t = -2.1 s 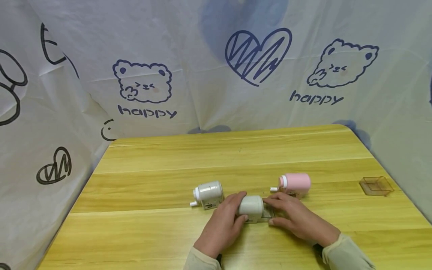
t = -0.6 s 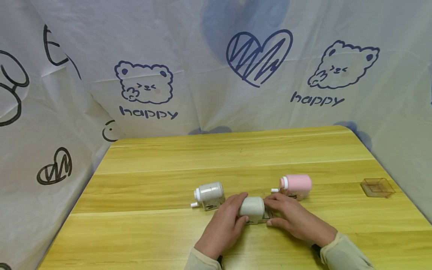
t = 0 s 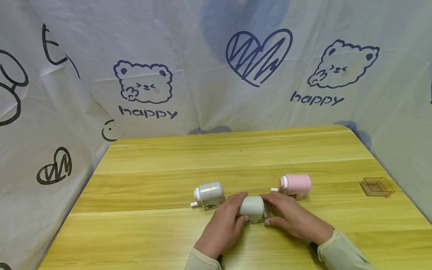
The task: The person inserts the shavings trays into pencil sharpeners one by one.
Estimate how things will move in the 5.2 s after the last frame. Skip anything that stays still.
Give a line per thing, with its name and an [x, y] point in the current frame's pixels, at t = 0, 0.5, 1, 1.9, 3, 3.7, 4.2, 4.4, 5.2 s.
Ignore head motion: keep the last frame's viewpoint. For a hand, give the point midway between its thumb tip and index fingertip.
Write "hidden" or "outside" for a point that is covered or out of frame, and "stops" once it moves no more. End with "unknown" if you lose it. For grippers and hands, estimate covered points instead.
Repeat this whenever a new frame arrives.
gray pencil sharpener: [251, 209] [251, 209] [251, 210] [252, 209] hidden hidden [252, 209] [252, 209] [252, 193]
right hand: [259, 205] [257, 205] [257, 204] [254, 204] [251, 203] [251, 203] [250, 204] [250, 204] [267, 205]

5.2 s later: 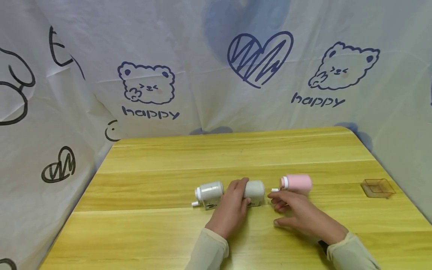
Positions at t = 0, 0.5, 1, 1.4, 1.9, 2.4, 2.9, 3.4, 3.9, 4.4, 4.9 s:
clear pinkish-brown shavings tray: [378, 188] [378, 188] [378, 188] [378, 188] [378, 188] [375, 188] [371, 189] [368, 191] [362, 193] [332, 201] [311, 212]
left hand: [246, 185] [243, 180] [241, 187] [240, 195] stops
right hand: [267, 205] [267, 206] [278, 201] [309, 184] [363, 171] [367, 181] [371, 186] [368, 188] [359, 187] [329, 195] [310, 206]

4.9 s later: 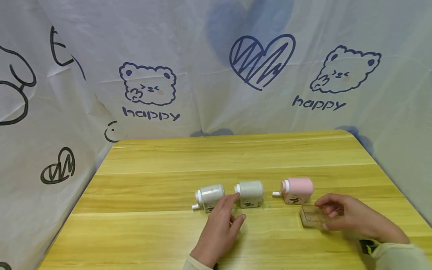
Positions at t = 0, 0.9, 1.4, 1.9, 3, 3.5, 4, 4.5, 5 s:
pink pencil sharpener: [297, 191] [297, 191] [297, 191] [297, 191] [301, 190] [300, 188] [292, 209] [273, 226] [266, 224]
clear pinkish-brown shavings tray: [314, 216] [301, 222] [301, 224] [300, 226] [300, 225] [299, 225] [300, 226] [299, 222] [297, 223]
left hand: [240, 200] [255, 202] [273, 189] [288, 177] [289, 185] [288, 186] [277, 206] [257, 218] [251, 217]
right hand: [312, 210] [301, 216] [301, 220] stops

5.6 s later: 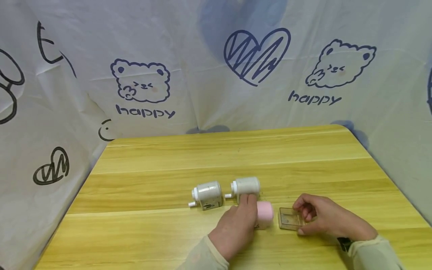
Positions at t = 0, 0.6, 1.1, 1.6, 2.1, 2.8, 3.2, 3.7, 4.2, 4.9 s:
clear pinkish-brown shavings tray: [290, 218] [285, 218] [280, 219] [277, 219] [276, 219] [274, 219] [273, 219] [273, 220] hidden hidden
right hand: [292, 215] [285, 214] [280, 215] [276, 215] [272, 214] [268, 213] [265, 214] [265, 214] [262, 213] [259, 214]

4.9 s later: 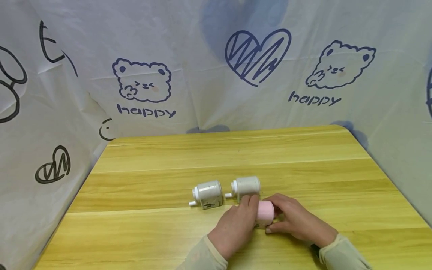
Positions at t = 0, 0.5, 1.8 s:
pink pencil sharpener: [263, 214] [264, 213] [295, 190]
left hand: [250, 206] [250, 206] [281, 186]
right hand: [259, 213] [260, 212] [301, 203]

